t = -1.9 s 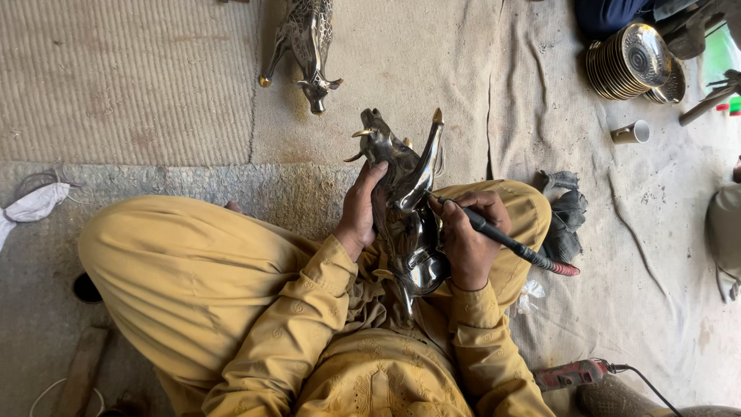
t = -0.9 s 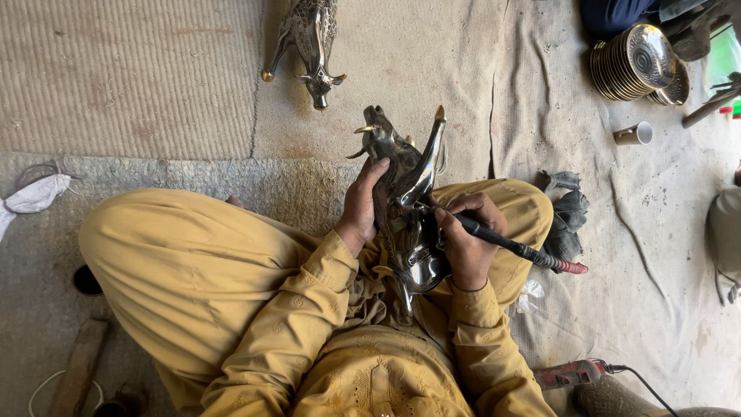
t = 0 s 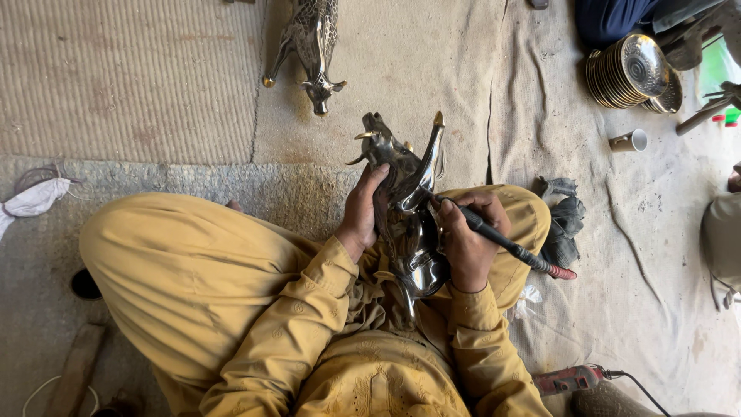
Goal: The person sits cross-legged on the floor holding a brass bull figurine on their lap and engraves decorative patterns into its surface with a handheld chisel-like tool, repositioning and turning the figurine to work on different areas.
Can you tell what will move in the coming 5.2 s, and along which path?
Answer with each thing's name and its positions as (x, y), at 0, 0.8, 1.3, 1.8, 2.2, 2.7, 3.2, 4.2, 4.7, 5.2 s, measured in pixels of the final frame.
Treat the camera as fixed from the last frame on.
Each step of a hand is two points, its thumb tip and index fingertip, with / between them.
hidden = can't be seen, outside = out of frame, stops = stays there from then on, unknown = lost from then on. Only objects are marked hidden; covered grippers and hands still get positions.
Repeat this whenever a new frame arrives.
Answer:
black pen-shaped engraving tool with red end: (499, 237) (501, 236) (498, 240) (496, 243) (499, 243) (504, 243) (502, 245) (500, 244) (504, 224) (504, 223)
right hand: (449, 203)/(459, 206) (449, 200)/(459, 203) (440, 208)/(451, 211) (432, 216)/(444, 215) (448, 209)/(457, 213) (459, 207)/(466, 209) (449, 214)/(458, 216) (450, 211)/(460, 214) (457, 186)/(464, 187) (454, 187)/(463, 188)

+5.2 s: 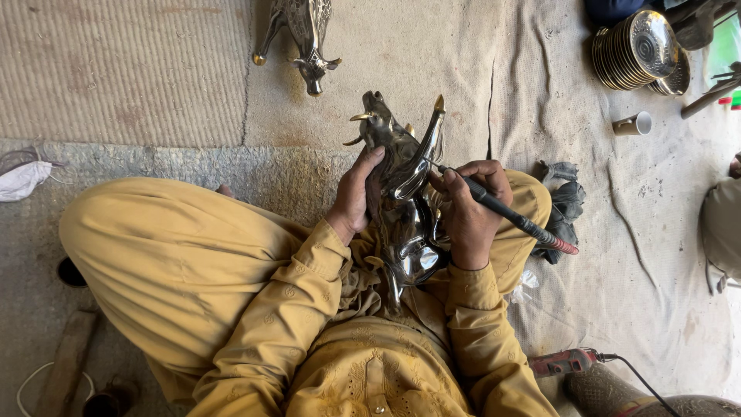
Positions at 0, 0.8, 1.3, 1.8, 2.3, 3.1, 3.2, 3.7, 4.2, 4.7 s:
black pen-shaped engraving tool with red end: (504, 210) (505, 215) (505, 218) (508, 222) (505, 224) (505, 229) (505, 230) (500, 232) stops
right hand: (453, 172)/(462, 173) (456, 177)/(464, 180) (452, 182)/(461, 185) (456, 188)/(465, 190) (451, 188)/(460, 190) (445, 193)/(457, 198) (446, 195)/(456, 199) (438, 196)/(451, 199) (436, 197)/(446, 201) (433, 202)/(445, 206)

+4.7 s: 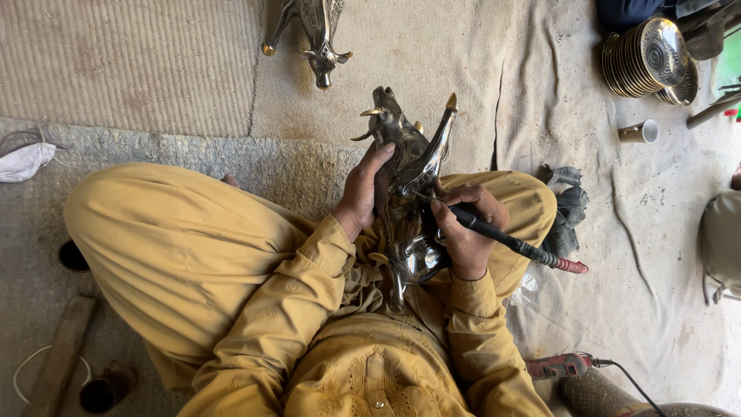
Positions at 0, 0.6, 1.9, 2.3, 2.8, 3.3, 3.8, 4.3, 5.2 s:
shiny metal bull figurine: (406, 202) (407, 201) (339, 115) (363, 126) (361, 126) (387, 118) (374, 90) (425, 171) (410, 182)
black pen-shaped engraving tool with red end: (502, 237) (498, 234) (517, 235) (517, 238) (517, 233) (517, 228) (529, 237) (548, 270) (501, 284)
left hand: (388, 148)/(405, 138) (387, 147)/(404, 140) (392, 146)/(402, 137) (354, 155)/(356, 152) (322, 127)/(299, 105) (359, 105)/(351, 86) (327, 72)/(318, 66) (382, 147)/(392, 140) (373, 174)/(371, 165)
right hand: (437, 201)/(449, 205) (431, 200)/(441, 203) (484, 199)/(495, 201) (479, 201)/(490, 204) (477, 195)/(489, 196) (476, 195)/(485, 196) (492, 204)/(501, 205) (510, 230)/(524, 233) (448, 235)/(463, 237)

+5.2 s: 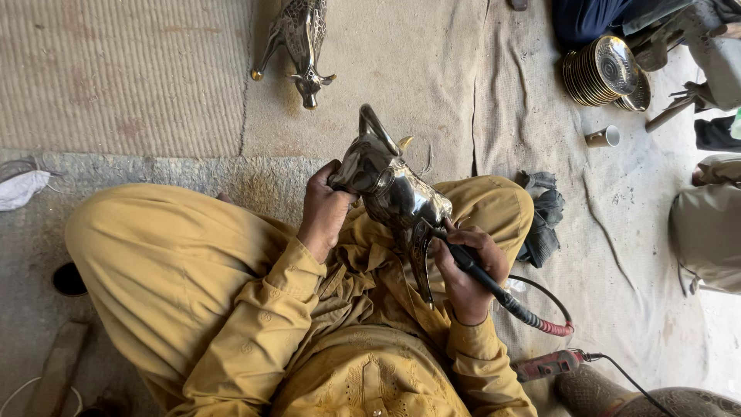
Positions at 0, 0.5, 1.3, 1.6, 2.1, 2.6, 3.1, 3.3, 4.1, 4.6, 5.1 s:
black pen-shaped engraving tool with red end: (490, 284) (498, 273) (490, 279) (489, 280) (503, 272) (503, 273) (497, 282) (494, 277) (491, 279) (498, 272) (498, 277)
right hand: (436, 241)/(451, 241) (444, 227)/(457, 229) (433, 235)/(447, 234) (428, 241)/(438, 238) (445, 225)/(457, 225) (444, 233)/(456, 235) (433, 246)/(444, 248) (442, 232)/(453, 236) (431, 238)/(442, 238) (443, 229)/(455, 232) (439, 236)/(451, 239)

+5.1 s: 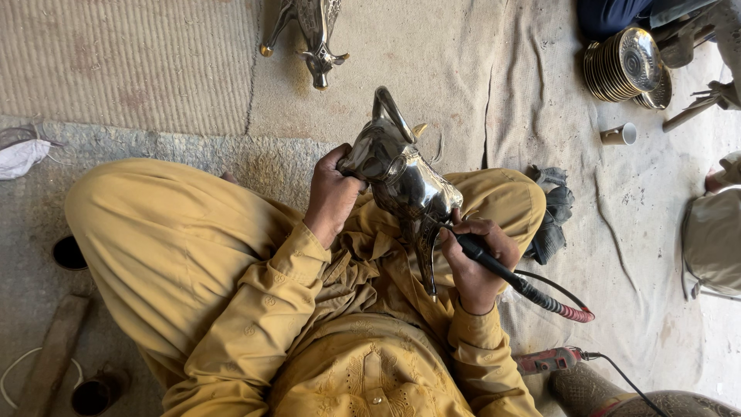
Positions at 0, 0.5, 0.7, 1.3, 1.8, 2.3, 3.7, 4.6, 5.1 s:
shiny metal bull figurine: (406, 182) (407, 181) (407, 181) (407, 181) (407, 182) (408, 182) (401, 220) stops
black pen-shaped engraving tool with red end: (502, 272) (498, 272) (499, 269) (496, 272) (498, 273) (496, 274) (497, 248) (500, 242) (501, 242)
left hand: (368, 176)/(371, 167) (367, 178)/(371, 164) (367, 179)/(370, 166) (365, 180)/(370, 166) (368, 178)/(371, 165) (369, 176)/(370, 166) (379, 181)/(382, 182) (385, 182)/(384, 180) (385, 181)/(384, 181)
right hand: (445, 228)/(456, 232) (445, 228)/(457, 230) (447, 224)/(459, 227) (442, 230)/(455, 231) (442, 232)/(455, 235) (438, 234)/(447, 234) (442, 213)/(455, 213) (443, 207)/(457, 208) (442, 207)/(455, 208)

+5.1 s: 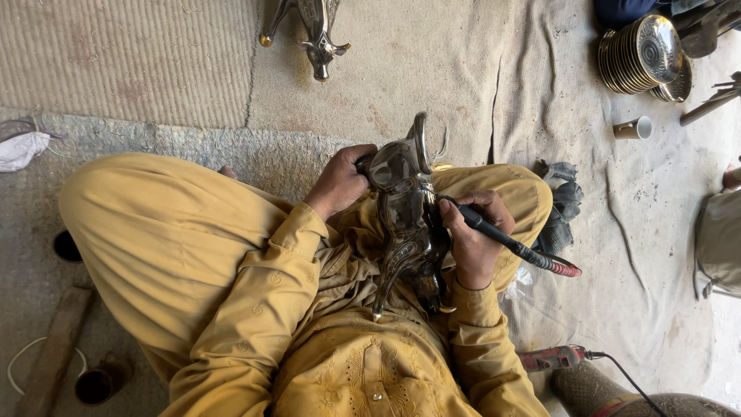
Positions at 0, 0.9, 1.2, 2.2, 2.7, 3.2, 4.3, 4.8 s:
black pen-shaped engraving tool with red end: (505, 240) (505, 250) (505, 261) (503, 265) (499, 268) (502, 266) (514, 271) (503, 268)
right hand: (446, 202)/(458, 204) (448, 222)/(460, 222) (440, 230)/(450, 232) (437, 219)/(450, 216) (425, 227)/(438, 219) (430, 233)/(443, 228) (452, 236)/(468, 236) (435, 228)/(447, 228)

